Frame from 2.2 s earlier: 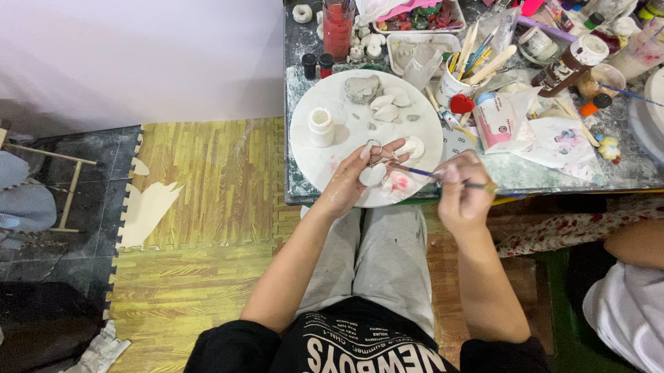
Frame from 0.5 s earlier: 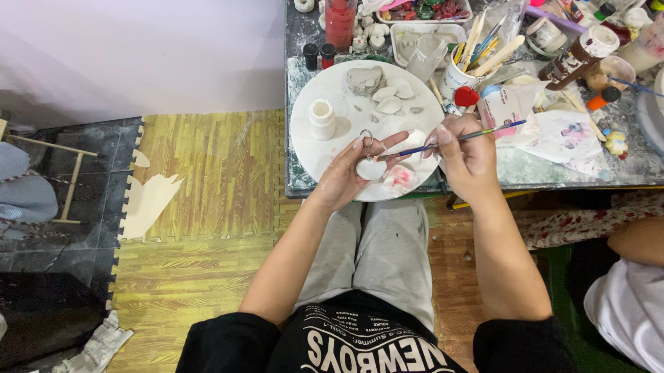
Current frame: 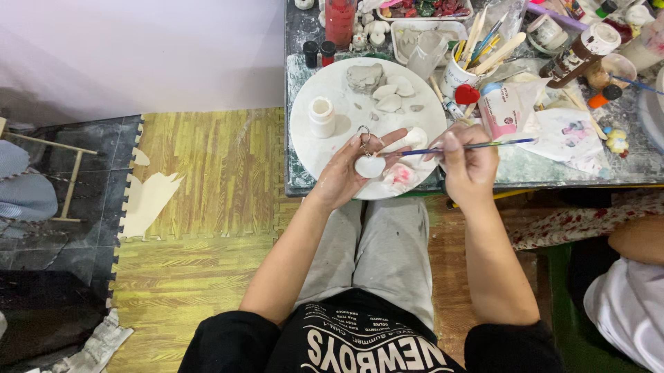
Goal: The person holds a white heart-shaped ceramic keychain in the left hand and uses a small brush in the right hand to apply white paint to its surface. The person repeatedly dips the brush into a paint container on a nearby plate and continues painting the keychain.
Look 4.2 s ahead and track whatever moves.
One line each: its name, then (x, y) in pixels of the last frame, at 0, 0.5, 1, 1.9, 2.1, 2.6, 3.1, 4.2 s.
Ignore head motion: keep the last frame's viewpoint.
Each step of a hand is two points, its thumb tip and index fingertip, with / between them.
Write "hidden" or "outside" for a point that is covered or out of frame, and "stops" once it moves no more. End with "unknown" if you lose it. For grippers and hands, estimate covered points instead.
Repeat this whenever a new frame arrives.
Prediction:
small blue-handled paintbrush: (456, 147) (449, 136) (461, 137) (460, 186) (469, 181) (454, 190) (462, 154) (436, 200)
left hand: (357, 132)/(376, 151) (365, 136)/(385, 152) (358, 133)/(373, 154) (347, 127)/(366, 137) (347, 129)/(370, 139) (350, 130)/(372, 144) (355, 131)/(374, 151) (350, 130)/(375, 139)
right hand: (453, 137)/(453, 146) (435, 126)/(437, 137) (446, 125)/(448, 136) (464, 177)/(460, 178) (473, 174)/(468, 174) (441, 174)/(442, 179) (448, 140)/(451, 150) (422, 187)/(426, 192)

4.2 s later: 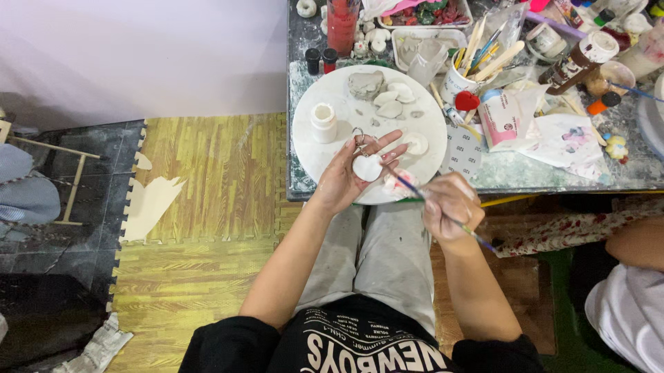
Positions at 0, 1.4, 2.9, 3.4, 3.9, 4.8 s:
small blue-handled paintbrush: (437, 205) (468, 170) (451, 197) (453, 200) (461, 138) (448, 150)
left hand: (351, 135)/(375, 145) (363, 146)/(385, 163) (348, 134)/(373, 148) (349, 136)/(370, 145) (358, 138)/(373, 161) (349, 132)/(367, 153)
right hand: (423, 193)/(426, 197) (466, 155)/(455, 166) (440, 185)/(437, 188) (443, 189)/(441, 191) (464, 124)/(450, 139) (445, 138)/(435, 149)

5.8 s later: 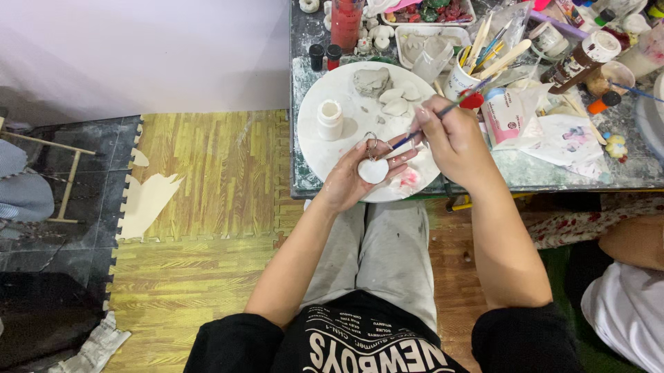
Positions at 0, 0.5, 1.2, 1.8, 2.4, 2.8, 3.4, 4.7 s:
white heart-shaped keychain: (372, 170) (371, 168) (368, 166) (364, 165) (361, 164) (358, 163) (356, 163) (366, 164)
small blue-handled paintbrush: (438, 116) (442, 119) (458, 165) (447, 196) (437, 204) (431, 221) (427, 204) (438, 174)
left hand: (364, 138)/(386, 153) (358, 134)/(375, 152) (351, 133)/(373, 138) (346, 132)/(369, 135) (343, 131)/(364, 134) (339, 127)/(359, 123) (338, 128)/(358, 123) (353, 129)/(373, 124)
right hand: (420, 111)/(420, 128) (438, 101)/(435, 123) (461, 155)/(449, 162) (450, 194)/(441, 188) (438, 200)/(428, 195) (435, 216)/(430, 213) (428, 202)/(428, 196) (445, 165)/(441, 172)

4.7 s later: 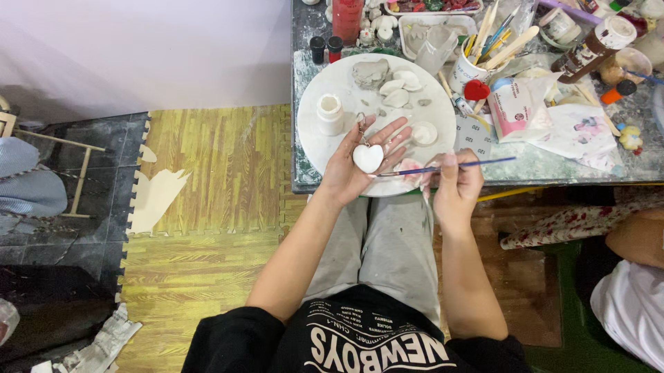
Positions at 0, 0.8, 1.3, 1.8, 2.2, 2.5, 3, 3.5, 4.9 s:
white heart-shaped keychain: (368, 157) (369, 160) (370, 169) (375, 167) (377, 170) (376, 162) (380, 156) (377, 156) (370, 159)
small blue-handled paintbrush: (442, 168) (465, 163) (515, 197) (446, 253) (470, 237) (485, 226) (441, 205) (453, 213) (469, 189)
right hand: (450, 158)/(446, 166) (469, 154)/(464, 158) (534, 191)/(529, 187) (442, 247)/(434, 233) (478, 240)/(483, 236) (498, 228)/(487, 221) (439, 194)/(438, 196) (449, 206)/(443, 203) (476, 174)/(470, 186)

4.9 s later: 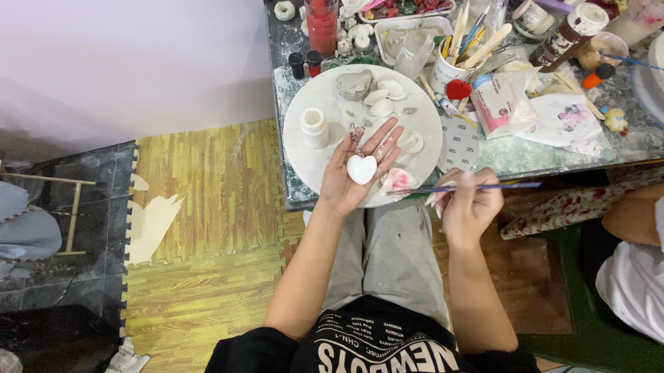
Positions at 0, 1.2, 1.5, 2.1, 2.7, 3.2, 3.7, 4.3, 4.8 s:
white heart-shaped keychain: (361, 168) (362, 167) (363, 164) (367, 163) (371, 160) (368, 157) stops
small blue-handled paintbrush: (463, 189) (449, 175) (454, 171) (461, 180) (432, 214) (439, 208) (450, 199) (454, 184) (433, 205)
left hand: (348, 132)/(362, 132) (348, 133)/(362, 135) (347, 133)/(362, 134) (349, 136)/(367, 134) (344, 139)/(356, 136) (336, 137)/(348, 132) (336, 138)/(349, 133) (336, 136)/(346, 133) (331, 141)/(343, 134)
right hand: (468, 173)/(464, 185) (449, 155)/(447, 171) (462, 151)/(458, 168) (473, 167)/(459, 177) (432, 201)/(434, 211) (431, 199)/(442, 203) (443, 194)/(453, 198) (443, 180)/(452, 183) (423, 196)/(434, 200)

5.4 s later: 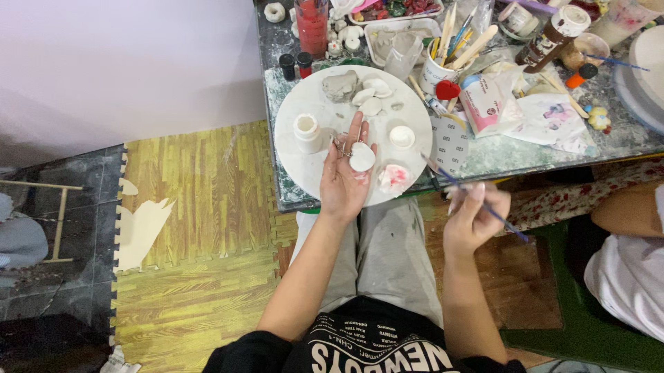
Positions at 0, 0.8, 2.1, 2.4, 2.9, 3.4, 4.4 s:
small blue-handled paintbrush: (474, 197) (444, 149) (395, 206) (400, 212) (412, 223) (404, 220) (416, 228)
left hand: (331, 143)/(346, 135) (336, 144)/(354, 136) (345, 148)/(366, 142) (350, 149)/(356, 118) (355, 153)/(376, 139) (350, 154)/(375, 150) (341, 150)/(359, 131)
right hand: (474, 188)/(476, 193) (431, 140)/(441, 147) (384, 215)/(395, 213) (386, 214)/(396, 209) (393, 215)/(404, 215) (389, 224)/(404, 221) (397, 227)/(409, 222)

